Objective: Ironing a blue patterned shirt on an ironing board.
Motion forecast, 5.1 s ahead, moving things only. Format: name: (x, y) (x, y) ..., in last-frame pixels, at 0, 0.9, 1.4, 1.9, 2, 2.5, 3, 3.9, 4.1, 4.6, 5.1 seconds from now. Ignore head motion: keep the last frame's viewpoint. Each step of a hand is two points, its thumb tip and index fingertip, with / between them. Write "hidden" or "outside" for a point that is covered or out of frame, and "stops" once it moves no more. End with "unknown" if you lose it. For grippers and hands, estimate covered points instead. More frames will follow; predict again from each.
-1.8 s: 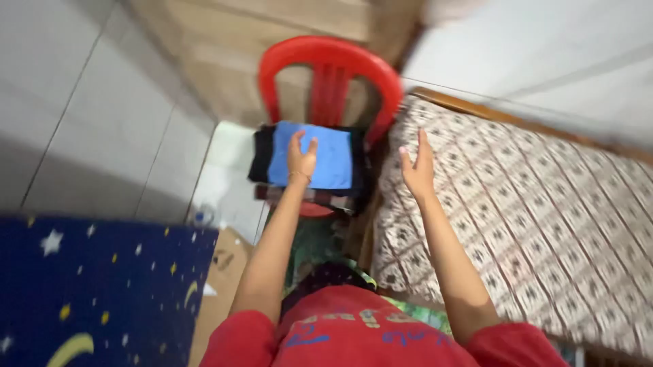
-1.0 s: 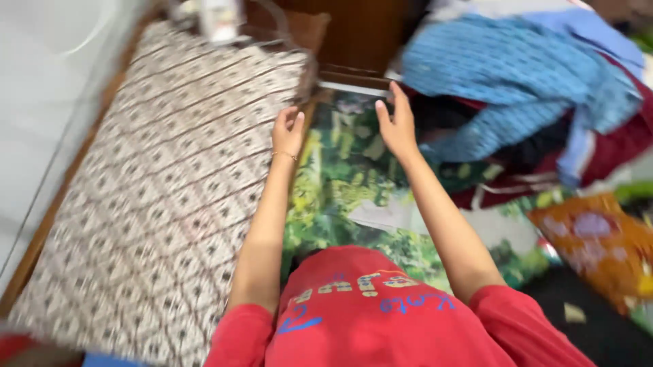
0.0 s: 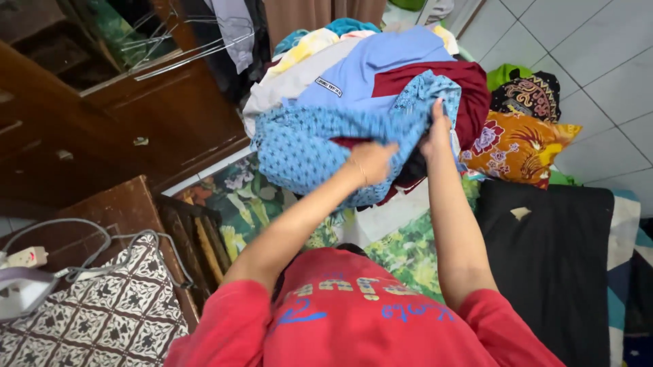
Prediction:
blue patterned shirt: (352, 138) (362, 183) hidden hidden outside outside outside outside outside outside outside
left hand: (384, 165)/(395, 149) (283, 121)/(270, 90) outside outside outside outside outside unknown
right hand: (436, 98)/(434, 103) (364, 103)/(385, 58) (242, 197)/(224, 183) outside outside outside outside outside outside (91, 322)/(75, 318) (98, 297)/(97, 296)

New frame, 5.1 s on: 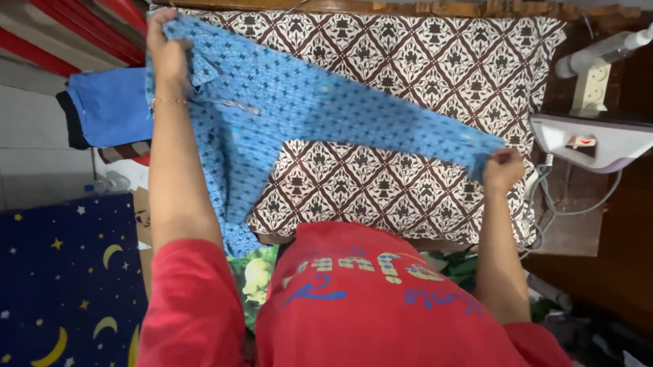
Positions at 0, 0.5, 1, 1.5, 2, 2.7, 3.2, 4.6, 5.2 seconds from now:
blue patterned shirt: (276, 107) (283, 106) (274, 97) (273, 90) (276, 96) (275, 89) (272, 93) (278, 96) (278, 96)
left hand: (191, 46)/(177, 17) (218, 60)/(203, 24) (292, 137)/(319, 104) (293, 128)/(319, 110) (295, 142)/(317, 119) (318, 156)/(332, 125) (320, 108)/(320, 77) (360, 147)/(373, 122) (329, 140)/(365, 125)
right hand: (491, 153)/(493, 154) (494, 159)/(503, 157) (501, 149)/(502, 144) (486, 145)/(483, 141) (488, 146)/(487, 143) (487, 153)/(486, 151) (487, 149)/(487, 150) (422, 161)/(413, 133) (452, 167)/(434, 136)

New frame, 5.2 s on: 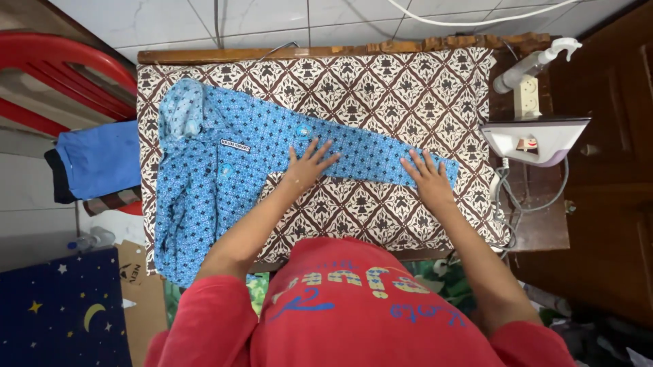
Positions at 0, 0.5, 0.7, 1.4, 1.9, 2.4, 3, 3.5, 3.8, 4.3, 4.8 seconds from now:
blue patterned shirt: (265, 138) (265, 138) (265, 138) (265, 138) (265, 138) (265, 138) (253, 155) (244, 145) (250, 145) (258, 146) (258, 146)
clear spray bottle with white trigger: (531, 65) (531, 65) (531, 65) (537, 52) (461, 84) (368, 186) (320, 205) (296, 205) (306, 213) (351, 210) (392, 221)
left hand: (307, 171)/(339, 154) (289, 173)/(313, 150) (285, 182)/(299, 143) (316, 149)/(314, 121) (318, 147)/(316, 118) (307, 159)/(306, 128) (243, 125)/(247, 116) (223, 148)/(226, 144) (224, 157)/(231, 148) stops
right hand: (424, 183)/(402, 157) (428, 185)/(406, 162) (428, 187)/(414, 159) (532, 29)/(576, 50) (460, 87)/(490, 66) (363, 176)/(376, 158) (310, 173)/(318, 179) (287, 180)/(290, 166) (294, 190)/(298, 181) (348, 184)/(353, 184) (396, 195)/(396, 189)

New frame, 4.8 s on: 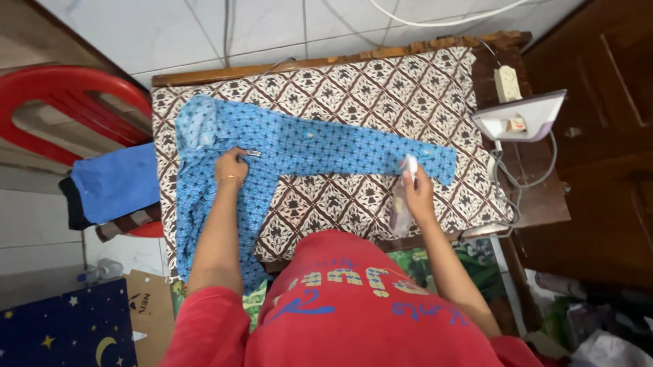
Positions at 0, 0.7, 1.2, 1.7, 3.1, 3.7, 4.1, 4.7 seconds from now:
clear spray bottle with white trigger: (403, 199) (438, 211) (490, 73) (507, 65) (498, 81) stops
white and purple iron: (520, 119) (520, 119) (520, 119) (520, 119) (411, 146) (440, 163) (407, 163) (343, 152)
left hand: (239, 156)/(245, 152) (239, 157)/(244, 152) (241, 162)/(245, 155) (239, 161)/(242, 153) (258, 177)/(247, 156) (257, 178)/(246, 158) stops
right hand: (404, 172)/(403, 168) (453, 175)/(454, 182) (495, 63)/(518, 46) (517, 49)/(547, 52) (401, 141)/(413, 131) (423, 145)/(444, 145) (389, 159)/(405, 149) (327, 152)/(343, 138)

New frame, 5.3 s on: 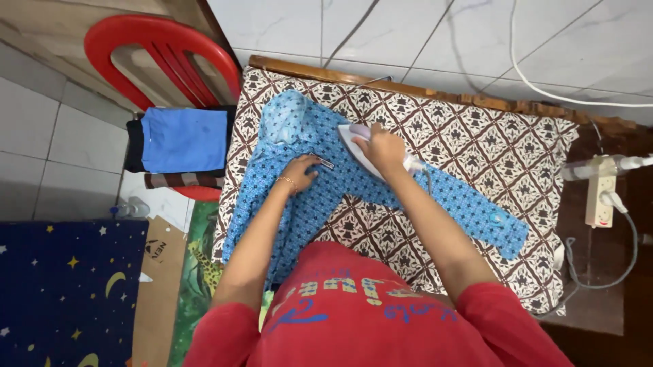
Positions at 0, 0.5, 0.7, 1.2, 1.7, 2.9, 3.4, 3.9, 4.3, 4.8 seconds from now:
blue patterned shirt: (332, 168) (332, 168) (332, 168) (332, 168) (332, 168) (323, 152) (338, 93) (408, 101) (340, 138) (328, 156)
white and purple iron: (369, 150) (368, 176) (372, 193) (367, 185) (465, 205) (555, 192) stops
left hand: (317, 174)/(321, 162) (334, 201)/(340, 181) (325, 197)/(337, 187) (321, 195)/(327, 189) (409, 181)/(410, 160) (360, 140)/(363, 131) unknown
right hand: (353, 139)/(375, 133) (356, 158)/(378, 157) (359, 181)/(381, 178) (354, 169)/(372, 163) (459, 187)/(482, 193) (488, 217)/(495, 206) (559, 170)/(562, 168) (563, 192)/(567, 178) (501, 224)/(504, 217) (505, 246)/(511, 229)

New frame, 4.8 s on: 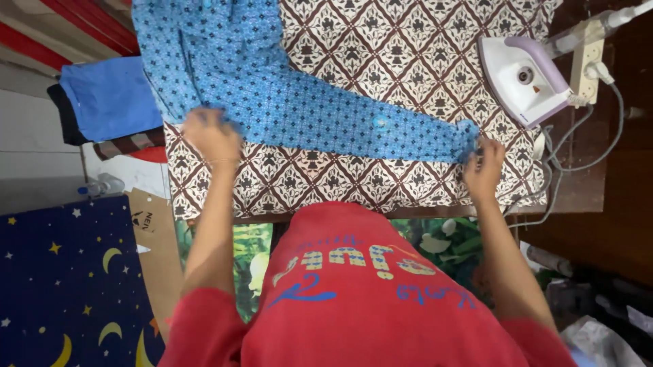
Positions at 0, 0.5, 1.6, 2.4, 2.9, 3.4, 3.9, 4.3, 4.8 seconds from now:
clear spray bottle with white trigger: (587, 33) (587, 33) (587, 33) (486, 68) (384, 138) (354, 187) (316, 178) (344, 176) (387, 181)
left hand: (229, 124)/(229, 114) (359, 155)/(369, 130) (402, 171)/(419, 166) (294, 145)/(294, 141) (249, 139)/(236, 130) (245, 129)/(242, 114) (238, 134)/(238, 119) stops
right hand: (471, 156)/(476, 136) (459, 125)/(476, 127) (579, 57)/(600, 52) (500, 73)/(513, 58) (372, 138)/(393, 114) (354, 156)/(356, 149) (299, 150)/(306, 142) (338, 144)/(343, 141) (388, 151)/(392, 149)

